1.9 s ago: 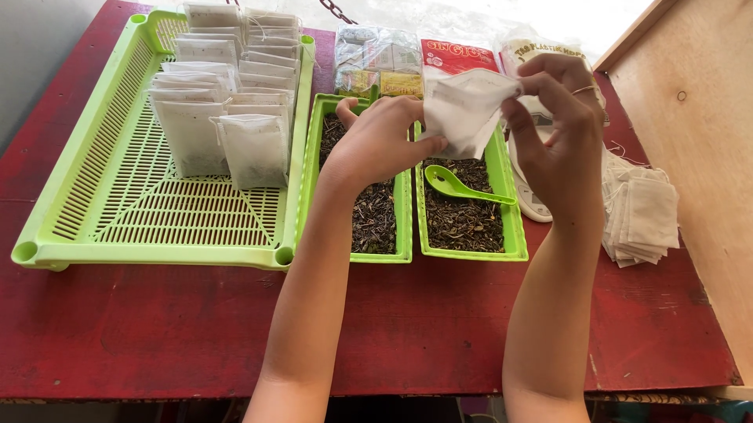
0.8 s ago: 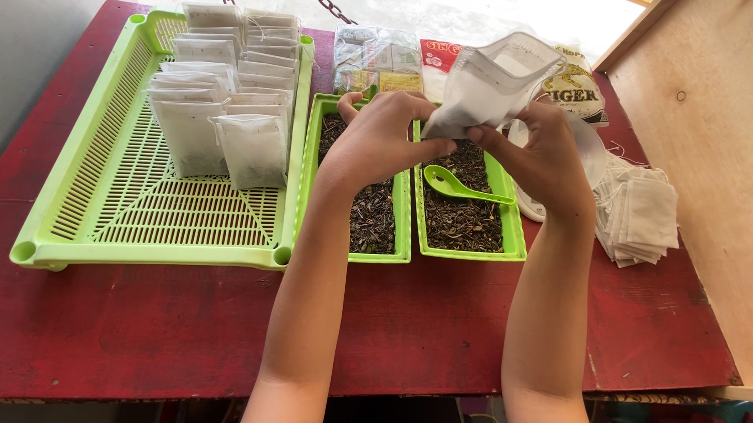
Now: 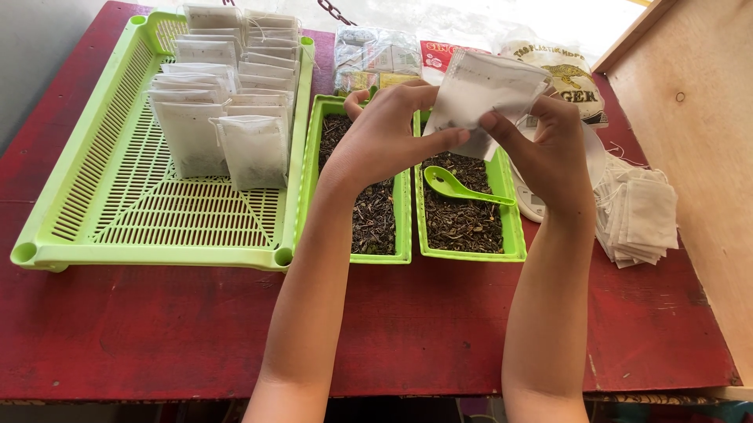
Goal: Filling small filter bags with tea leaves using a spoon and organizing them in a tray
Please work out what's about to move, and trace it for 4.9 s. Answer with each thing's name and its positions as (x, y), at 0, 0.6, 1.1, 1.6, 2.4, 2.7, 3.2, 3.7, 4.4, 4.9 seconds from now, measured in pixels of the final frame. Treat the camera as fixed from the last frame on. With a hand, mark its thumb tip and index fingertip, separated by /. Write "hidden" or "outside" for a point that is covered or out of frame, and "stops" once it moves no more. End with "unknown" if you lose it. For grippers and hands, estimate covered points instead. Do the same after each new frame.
white filter tea bag: (485, 101) (493, 95) (487, 96) (479, 103) (465, 111) (454, 116) (446, 121) (442, 109) (535, 103) (585, 131)
left hand: (469, 131)/(448, 130) (483, 137)/(466, 98) (473, 159)/(459, 150) (488, 155)/(464, 136) (443, 115)/(433, 113) (436, 114)/(431, 119) (420, 108)/(417, 108) (413, 100)/(414, 97) (516, 75)/(515, 78) (573, 104)/(571, 107)
right hand: (482, 116)/(483, 113) (484, 119)/(494, 113) (473, 118)/(491, 110) (480, 118)/(489, 114) (472, 125)/(474, 120) (484, 110)/(486, 105) (478, 103)/(482, 100) (475, 89)/(476, 91) (579, 87)/(589, 81) (623, 125)/(628, 124)

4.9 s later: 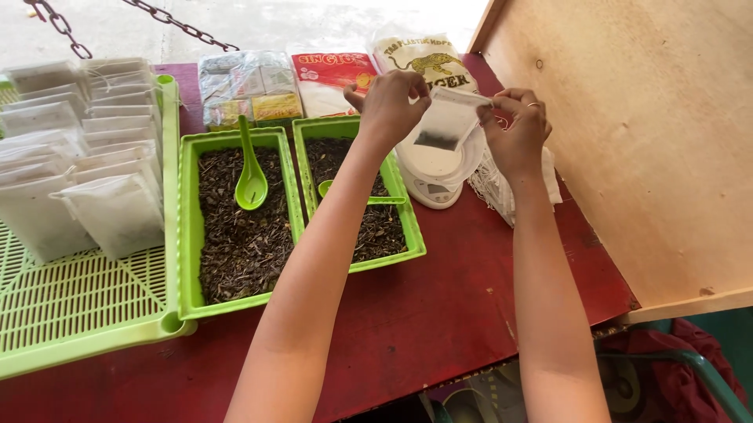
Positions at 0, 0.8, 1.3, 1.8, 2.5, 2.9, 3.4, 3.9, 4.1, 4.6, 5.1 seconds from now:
white filter tea bag: (446, 120) (438, 121) (438, 121) (438, 121) (443, 120) (446, 118) (446, 105) (313, 73) (212, 95) (85, 177) (103, 213)
left hand: (426, 98)/(426, 101) (424, 112)/(418, 87) (410, 119)/(404, 101) (411, 119)/(407, 103) (411, 126)/(416, 113) (416, 126)/(426, 116) (420, 109)/(417, 106) (259, 91)/(258, 93) (144, 122)/(143, 123) outside outside/(8, 256)
right hand: (477, 108)/(483, 105) (484, 124)/(492, 96) (483, 139)/(483, 122) (478, 136)/(473, 128) (458, 119)/(460, 126) (455, 121)/(458, 125) (464, 110)/(468, 115) (332, 85)/(336, 82) (222, 112)/(228, 106) (68, 204)/(76, 196) (91, 233)/(91, 227)

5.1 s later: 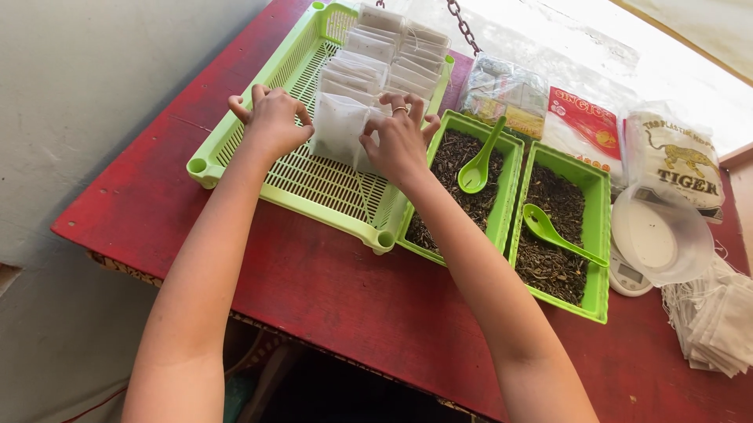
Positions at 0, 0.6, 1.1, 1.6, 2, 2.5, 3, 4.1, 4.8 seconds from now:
white filter tea bag: (340, 129) (324, 129) (312, 130) stops
white filter tea bag: hidden hidden hidden outside outside outside outside (564, 146) (563, 179)
left hand: (305, 126)/(307, 127) (379, 107)/(387, 85) (623, 179)/(618, 177) (743, 311)/(744, 306) (730, 317)/(738, 289) (732, 290)/(752, 296) outside (535, 125)/(549, 116) (548, 176)/(547, 163)
right hand: (365, 142)/(368, 139) (429, 127)/(435, 122) (676, 193)/(677, 195) outside outside outside outside (595, 155)/(606, 136) (582, 168)/(584, 162)

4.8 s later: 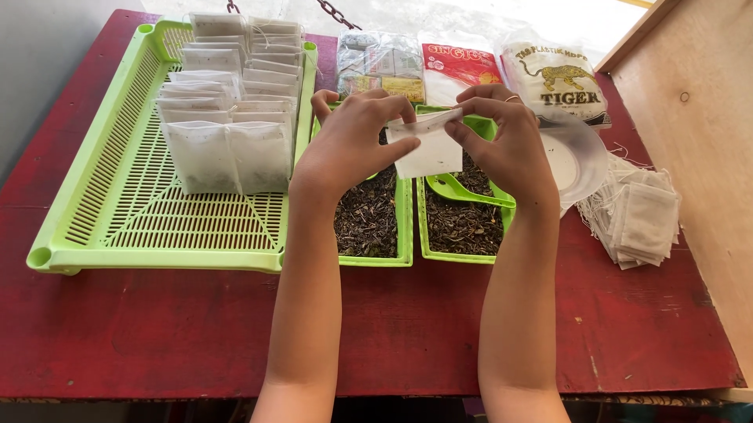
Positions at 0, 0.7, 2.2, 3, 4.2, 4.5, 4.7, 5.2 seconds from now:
white filter tea bag: (426, 143) (433, 152) (427, 141) (430, 155) (427, 168) (436, 146) (440, 136) (452, 102)
left hand: (414, 144)/(410, 130) (430, 125)/(428, 109) (430, 115)/(423, 109) (439, 127)/(422, 129) (431, 123)/(433, 135) (440, 135)/(423, 149) (435, 121)/(414, 138) (441, 88)/(426, 106)
right hand: (446, 124)/(446, 118) (444, 126)/(448, 120) (445, 117)/(442, 102) (443, 128)/(452, 121) (444, 137)/(450, 135) (460, 114)/(466, 111) (468, 108)/(473, 108) (446, 123)/(437, 109)

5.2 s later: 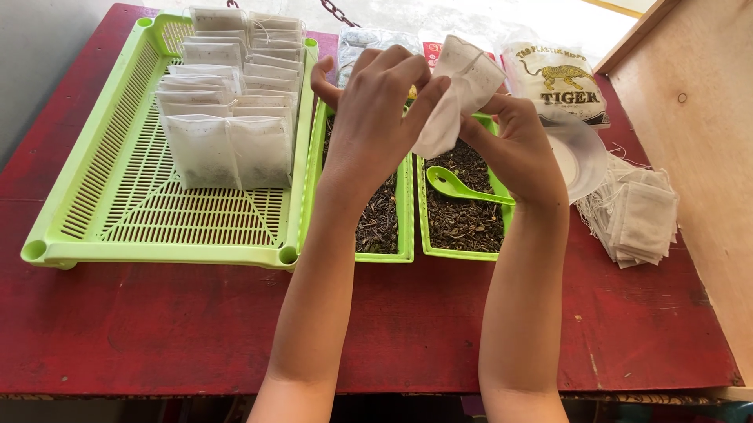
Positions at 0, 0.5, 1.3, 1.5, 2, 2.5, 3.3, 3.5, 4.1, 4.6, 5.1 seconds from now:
white filter tea bag: (456, 94) (470, 78) (478, 79) (473, 90) (450, 112) (442, 130) (423, 124) (425, 129) (425, 129) (428, 134) (428, 141)
green plastic spoon: (461, 188) (461, 188) (461, 188) (461, 188) (461, 188) (461, 188) (461, 188) (461, 188) (464, 169) (477, 177) (496, 172)
left hand: (445, 80)/(429, 98) (445, 96)/(427, 111) (436, 103)/(417, 112) (468, 145)/(434, 65) (434, 146)/(423, 150) (456, 189)/(446, 78) (422, 155)/(414, 120) (426, 158)/(418, 119) (426, 153)/(419, 119) (426, 156)/(419, 131) (420, 164)/(426, 123)
right hand: (449, 116)/(440, 103) (468, 108)/(463, 104) (478, 97)/(482, 99) (469, 107)/(470, 104) (469, 115)/(472, 98) (474, 114)/(484, 96) (491, 194)/(494, 187) (488, 205)/(490, 202) (475, 149)/(484, 141) (483, 158)/(486, 156) (514, 141)/(519, 142)

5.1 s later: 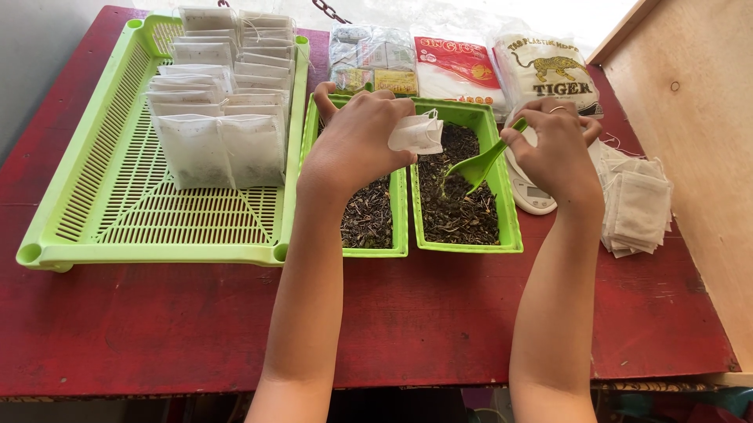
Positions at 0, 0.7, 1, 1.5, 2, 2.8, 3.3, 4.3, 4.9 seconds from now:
white filter tea bag: (418, 134) (415, 147) (415, 147) (417, 148) (425, 155) (434, 163) (433, 162) (427, 138) (435, 126)
green plastic spoon: (482, 162) (485, 165) (467, 169) (488, 157) (517, 136) (507, 131) (509, 116) (496, 133) (469, 181)
left hand: (411, 158)/(415, 117) (406, 171)/(411, 137) (404, 171)/(410, 135) (410, 170)/(413, 141) (417, 185)/(411, 157) (438, 190)/(423, 163) (453, 177)/(422, 162) (443, 156)/(415, 137) (464, 135)/(436, 125)
right hand: (505, 133)/(510, 134) (508, 134)/(512, 137) (482, 146)/(483, 147) (519, 123)/(521, 130) (572, 100)/(562, 109) (565, 98)/(556, 106) (562, 88)/(558, 98) (525, 113)/(538, 107) (507, 155)/(519, 157)

